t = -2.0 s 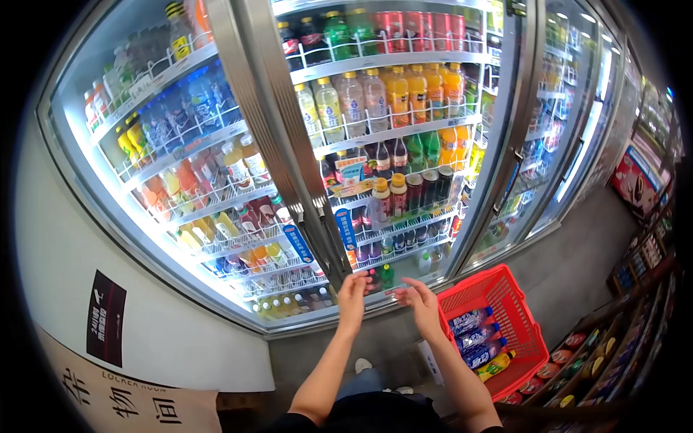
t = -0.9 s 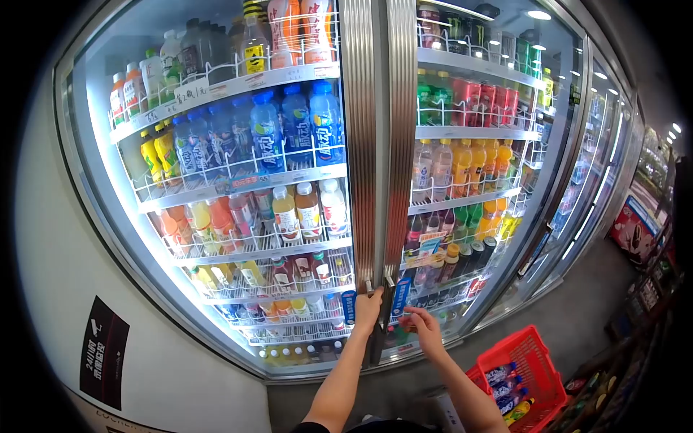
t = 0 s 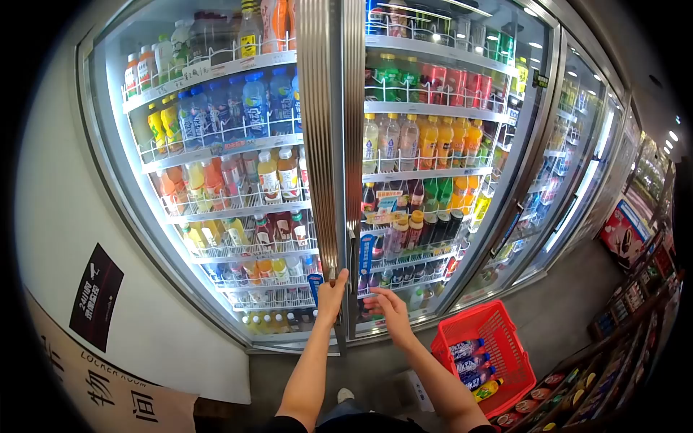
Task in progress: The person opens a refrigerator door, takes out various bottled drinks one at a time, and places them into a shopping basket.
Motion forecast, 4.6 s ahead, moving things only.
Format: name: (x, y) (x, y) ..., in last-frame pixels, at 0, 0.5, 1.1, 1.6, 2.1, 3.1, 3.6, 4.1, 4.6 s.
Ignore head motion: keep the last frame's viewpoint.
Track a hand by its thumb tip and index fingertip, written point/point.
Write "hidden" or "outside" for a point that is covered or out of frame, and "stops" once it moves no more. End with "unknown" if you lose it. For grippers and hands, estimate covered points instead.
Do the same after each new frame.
glass refrigerator door with steel frame: (222, 184) (193, 232) (117, 244) (88, 203) stops
left hand: (345, 271)/(340, 294) (309, 361)/(310, 368) (315, 327)/(317, 324) (283, 338)/(284, 331) (234, 288)/(236, 285) (234, 117)/(229, 106) (258, 113)/(246, 108) (258, 112)/(241, 104) (257, 112)/(242, 102)
right hand: (381, 296)/(372, 290) (372, 348)/(360, 343) (365, 345)/(352, 338) (333, 317)/(321, 311) (310, 266)/(298, 260) (267, 117)/(272, 101) (264, 110)/(267, 104) (257, 109)/(270, 101) (252, 106)/(268, 95)

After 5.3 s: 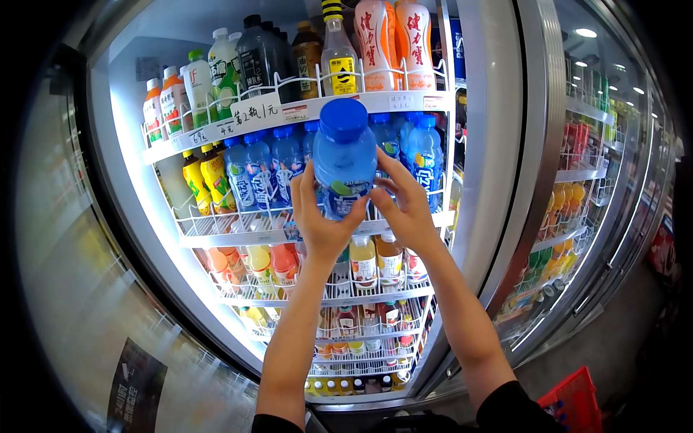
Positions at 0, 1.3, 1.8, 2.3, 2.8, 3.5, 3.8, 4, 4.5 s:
blue Mizone bottle with lime label: (345, 165) (531, 375) (583, 413) (582, 417) (561, 406) (545, 403) stops
left hand: (361, 198)/(314, 162) (530, 396)/(525, 372) (582, 426)/(583, 407) (581, 427)/(582, 416) (569, 408)/(561, 413) (547, 407)/(543, 405) (552, 404)/(550, 398) (553, 405)/(552, 400) (583, 402)/(583, 400)
right hand: (364, 201)/(375, 147) (531, 410)/(559, 377) outside/(600, 416) outside/(594, 422) (565, 416)/(574, 409) (553, 404)/(559, 406) (544, 414)/(550, 410) (551, 414)/(555, 409) (589, 414)/(587, 408)

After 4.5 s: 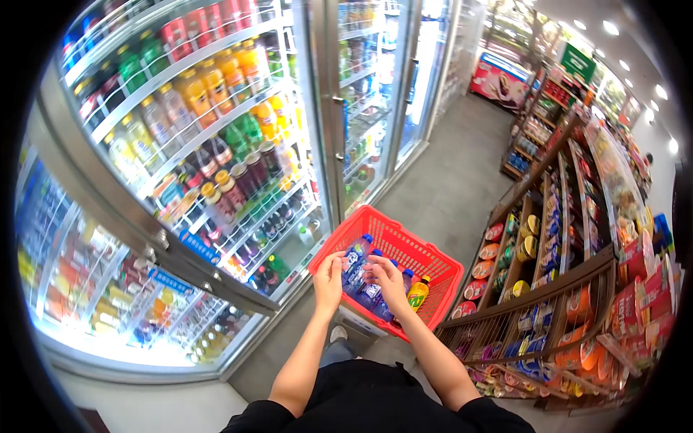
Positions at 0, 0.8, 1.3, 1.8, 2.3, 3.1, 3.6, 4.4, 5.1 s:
glass refrigerator door with steel frame: (125, 287) (125, 287) (125, 287) (69, 279) (69, 289) (76, 358) hidden hidden hidden
left hand: (336, 258)/(341, 254) (205, 347)/(208, 336) (154, 304)/(154, 298) (146, 262)/(158, 282) (145, 266)/(155, 286) (190, 389)/(202, 390) (173, 385)/(175, 375) outside/(157, 431) (84, 361)/(88, 352)
right hand: (374, 266)/(369, 258) (258, 315)/(247, 306) (201, 290)/(195, 286) (196, 275)/(192, 270) (198, 307)/(193, 303) (229, 344)/(218, 342) (236, 363)/(224, 360) (175, 371)/(165, 366) (106, 330)/(102, 324)

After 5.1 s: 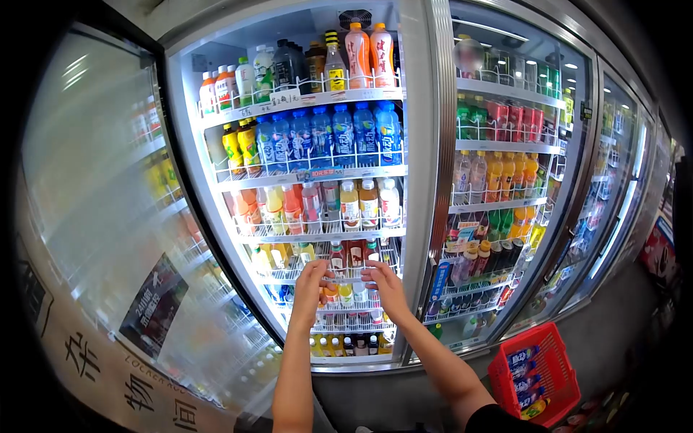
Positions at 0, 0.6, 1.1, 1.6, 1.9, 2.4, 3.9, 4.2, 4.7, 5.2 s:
blue Mizone bottle with yellow fruit label: (389, 133) (389, 133) (389, 133) (387, 131) (388, 133) (389, 133) (346, 167) (367, 191) (410, 246) (448, 292)
left hand: (321, 267)/(329, 265) (340, 225)/(346, 222) (348, 180)/(358, 180) (366, 133)/(369, 127) (388, 143)/(379, 134) (390, 144)/(379, 134) (346, 175)/(340, 163) (367, 201)/(357, 187) (409, 253)/(397, 240) (443, 301)/(436, 286)
right hand: (374, 271)/(367, 264) (396, 206)/(394, 197) (375, 184)/(386, 168) (396, 138)/(403, 130) (395, 141)/(400, 135) (395, 142)/(398, 135) (353, 193)/(363, 166) (372, 216)/(381, 193) (409, 269)/(422, 245) (445, 312)/(461, 293)

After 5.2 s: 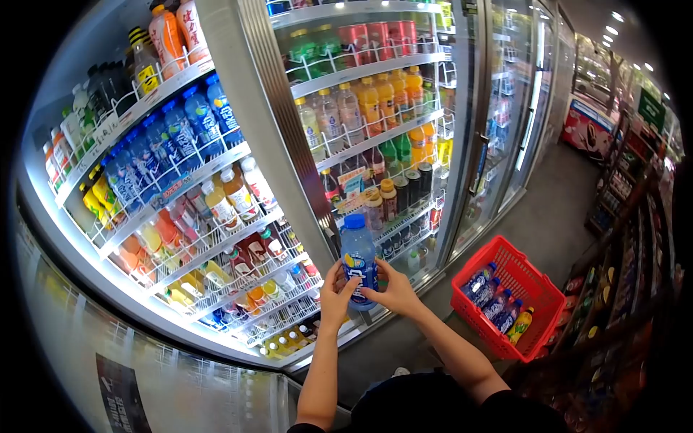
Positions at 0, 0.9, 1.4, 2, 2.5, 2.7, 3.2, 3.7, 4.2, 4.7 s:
glass refrigerator door with steel frame: (125, 368) (125, 368) (125, 368) (125, 368) (125, 368) (125, 368) (125, 368) (125, 368) (185, 221) (188, 221)
blue Mizone bottle with yellow fruit label: (360, 263) (421, 340) (513, 318) (536, 315) (525, 328) stops
left hand: (356, 280)/(342, 262) (411, 359)/(407, 342) (504, 331)/(502, 315) (535, 321)/(531, 313) (519, 334)/(515, 327) (522, 331)/(516, 325) (514, 294)/(515, 294) (390, 271)/(386, 266) (309, 235)/(326, 250) (308, 236)/(314, 257)
right hand: (364, 292)/(375, 259) (419, 364)/(434, 341) (512, 336)/(517, 320) (537, 325)/(544, 318) (520, 330)/(532, 328) (525, 327)/(535, 325) (535, 306)/(531, 299) (453, 266)/(441, 262) (386, 255)/(374, 253) (393, 281)/(383, 280)

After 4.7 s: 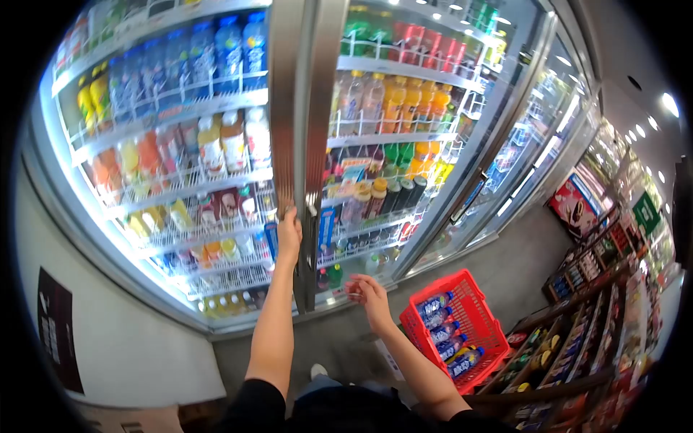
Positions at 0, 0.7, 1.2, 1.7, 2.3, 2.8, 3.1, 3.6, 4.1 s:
glass refrigerator door with steel frame: (173, 152) (154, 187) hidden hidden hidden hidden hidden hidden hidden
left hand: (291, 207)/(291, 231) (295, 293)/(306, 309) outside (243, 379)/(248, 368) (176, 425)/(182, 420) (138, 356)/(146, 352) (119, 311)/(127, 309) (106, 233)/(110, 229) (86, 201)/(94, 194)
right hand: (362, 281)/(351, 276) (393, 333)/(379, 328) (363, 373)/(349, 366) (326, 369)/(310, 363) (226, 368)/(214, 363) (194, 342)/(186, 340) (164, 310)/(157, 308) (142, 230)/(137, 233) (119, 196)/(117, 192)

